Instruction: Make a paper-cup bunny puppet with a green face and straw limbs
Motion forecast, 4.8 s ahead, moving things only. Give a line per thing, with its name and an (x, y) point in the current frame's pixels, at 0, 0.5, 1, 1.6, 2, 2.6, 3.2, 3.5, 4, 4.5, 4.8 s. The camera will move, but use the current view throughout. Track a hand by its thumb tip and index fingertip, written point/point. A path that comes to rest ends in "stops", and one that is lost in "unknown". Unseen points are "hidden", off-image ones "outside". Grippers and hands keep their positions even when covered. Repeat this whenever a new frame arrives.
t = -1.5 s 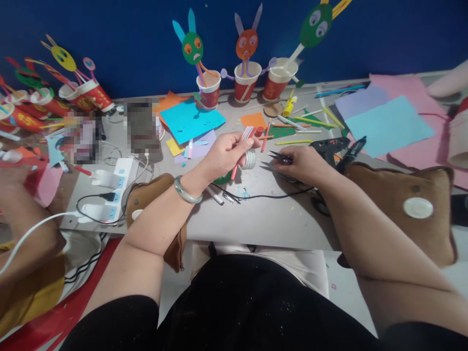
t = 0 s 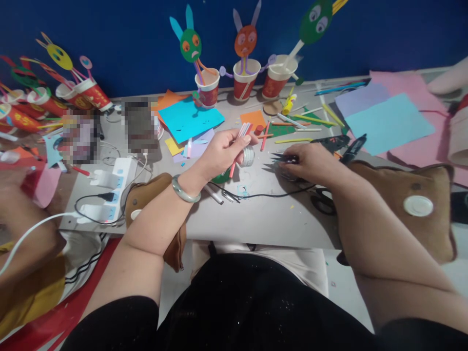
bundle of pink and white straws: (240, 145) (240, 145) (241, 145) (235, 138) (232, 133) (221, 119) (222, 122) stops
roll of clear tape: (247, 156) (247, 156) (247, 157) (243, 152) (241, 146) (232, 133) (234, 135) stops
small black pointed scissors: (285, 158) (292, 163) (289, 166) (268, 161) (255, 162) (253, 170) (251, 181) (243, 184) (270, 169) (263, 154) (262, 155)
left hand: (258, 130)/(256, 144) (258, 131)/(257, 144) (260, 131)/(258, 145) (251, 124)/(251, 137) (244, 119)/(248, 127) (223, 99)/(238, 112) (227, 111)/(238, 117) (228, 110)/(238, 118) (227, 112)/(238, 119) (230, 109)/(241, 115) (231, 112)/(239, 121)
right hand: (279, 163)/(281, 166) (290, 167)/(293, 170) (287, 169)/(289, 172) (261, 165)/(262, 167) (252, 166)/(253, 169) (251, 175)/(252, 177) (248, 187)/(253, 187) (240, 190)/(238, 188) (263, 171)/(268, 175) (266, 157)/(264, 159) (259, 159)/(262, 160)

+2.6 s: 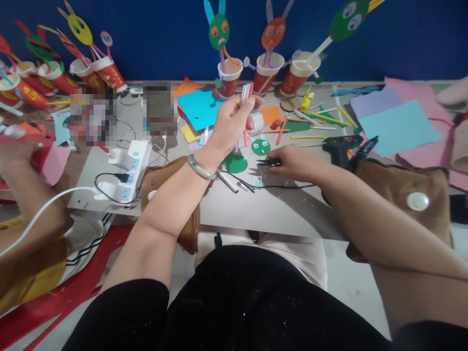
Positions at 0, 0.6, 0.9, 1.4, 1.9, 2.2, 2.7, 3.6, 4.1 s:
small black pointed scissors: (271, 162) (268, 173) (259, 175) (291, 160) (280, 148) (279, 149) (271, 155) (258, 151) (275, 157)
left hand: (253, 86)/(265, 101) (254, 100)/(266, 106) (255, 99)/(265, 107) (254, 101)/(266, 108) (257, 98)/(267, 105) (258, 100)/(267, 110) (258, 100)/(266, 110) (249, 89)/(262, 87) (255, 93)/(264, 94)
right hand: (266, 167)/(267, 170) (262, 179)/(268, 179) (255, 181)/(252, 180) (280, 164)/(284, 168) (281, 152)/(279, 153) (274, 153)/(276, 155) (264, 159)/(266, 160) (256, 157)/(255, 160) (267, 161)/(269, 165)

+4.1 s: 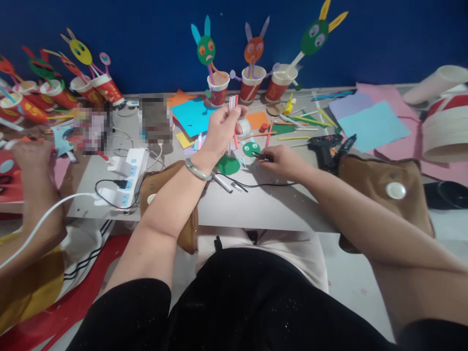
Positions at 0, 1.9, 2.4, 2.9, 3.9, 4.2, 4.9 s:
bundle of pink and white straws: (234, 115) (234, 122) (235, 123) (243, 128) (256, 132) (255, 137) (255, 137)
roll of clear tape: (244, 128) (245, 130) (245, 131) (252, 136) (263, 141) (266, 142) hidden
small black pointed scissors: (265, 157) (303, 172) stops
left hand: (242, 101)/(250, 102) (242, 109)/(248, 116) (246, 108)/(248, 118) (254, 114)/(256, 123) (274, 113)/(273, 128) (267, 115)/(271, 127) (266, 115)/(270, 123)

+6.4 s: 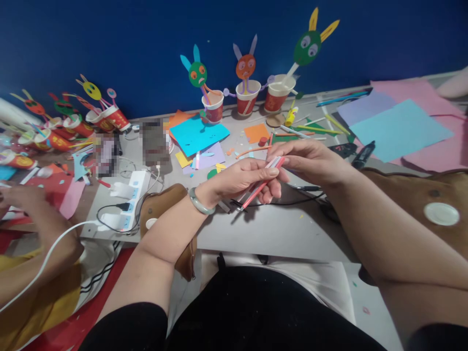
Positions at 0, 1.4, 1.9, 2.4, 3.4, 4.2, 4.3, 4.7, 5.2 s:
bundle of pink and white straws: (263, 179) (260, 172) (258, 174) (258, 173) (254, 163) stops
left hand: (291, 167)/(283, 181) (273, 171)/(275, 168) (270, 145)/(270, 170) (272, 157)/(271, 167) (262, 151)/(261, 160) stops
right hand: (279, 160)/(271, 162) (264, 153)/(269, 156) (266, 152)/(269, 157) (260, 153)/(268, 156) (256, 156)/(255, 145) (255, 158)/(261, 142) (256, 158)/(262, 146) (256, 157)/(260, 149) (255, 159)/(259, 150)

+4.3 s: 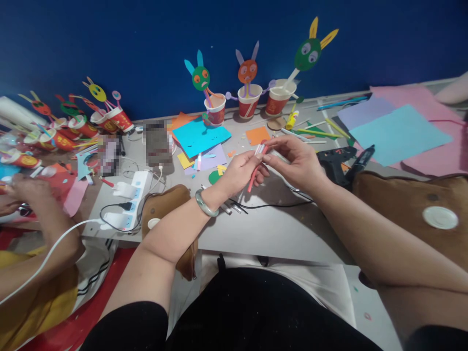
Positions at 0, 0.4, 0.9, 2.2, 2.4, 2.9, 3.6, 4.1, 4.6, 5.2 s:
bundle of pink and white straws: (256, 165) (255, 165) (254, 165) (253, 160) (254, 161) (253, 163) (247, 153) (244, 151) (245, 151) (250, 152)
left hand: (263, 152)/(263, 162) (264, 150)/(265, 162) (262, 150)/(264, 160) (260, 149)/(259, 161) (260, 149)/(259, 161) (260, 150)/(259, 161) (251, 143)/(252, 151) (248, 138)/(249, 147) (250, 139)/(249, 147) (256, 147)/(251, 157)
right hand: (257, 159)/(263, 148) (257, 159)/(261, 151) (256, 161)/(260, 152) (255, 163)/(266, 142) (256, 161)/(261, 145) (258, 160)/(257, 150) (259, 163)/(277, 169) (262, 162)/(279, 165) (261, 160)/(277, 167) (259, 172)/(268, 164)

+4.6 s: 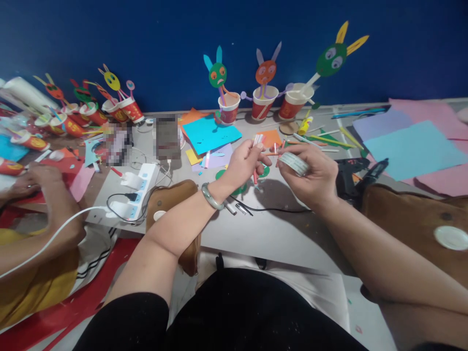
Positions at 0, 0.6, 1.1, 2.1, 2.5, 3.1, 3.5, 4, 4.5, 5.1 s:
bundle of pink and white straws: (257, 152) (261, 154) (264, 156) (262, 155) (262, 153) (259, 155) (263, 151) (280, 170) (283, 177) (286, 165)
roll of clear tape: (293, 164) (292, 169) (292, 170) (293, 172) (293, 170) (291, 172) (283, 170) (280, 159) (280, 162) (280, 152)
left hand: (263, 141)/(262, 149) (268, 149)/(262, 159) (273, 149)/(269, 163) (276, 142)/(271, 154) (273, 142)/(266, 158) (266, 145)/(265, 154) (270, 146)/(264, 161) (281, 169)/(275, 180) (301, 175)/(292, 186) (305, 163)/(295, 173)
right hand: (273, 163)/(289, 171) (270, 174)/(281, 167) unknown

